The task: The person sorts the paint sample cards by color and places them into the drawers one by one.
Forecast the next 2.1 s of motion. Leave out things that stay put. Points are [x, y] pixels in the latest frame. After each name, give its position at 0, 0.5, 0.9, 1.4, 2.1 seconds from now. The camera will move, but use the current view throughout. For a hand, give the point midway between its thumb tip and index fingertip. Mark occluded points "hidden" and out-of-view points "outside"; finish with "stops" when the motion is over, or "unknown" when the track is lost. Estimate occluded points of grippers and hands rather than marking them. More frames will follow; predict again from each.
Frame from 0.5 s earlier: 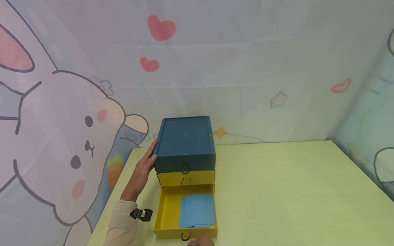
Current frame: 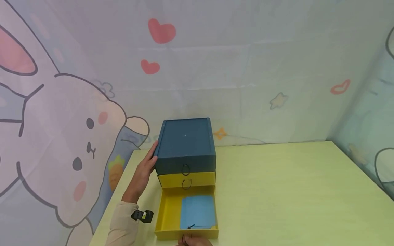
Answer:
yellow drawer with black loop handle: [186, 214] [187, 213] [188, 203] [189, 197] [189, 192]
stack of blue paint sample cards: [198, 212] [199, 210] [198, 196] [198, 190] hidden

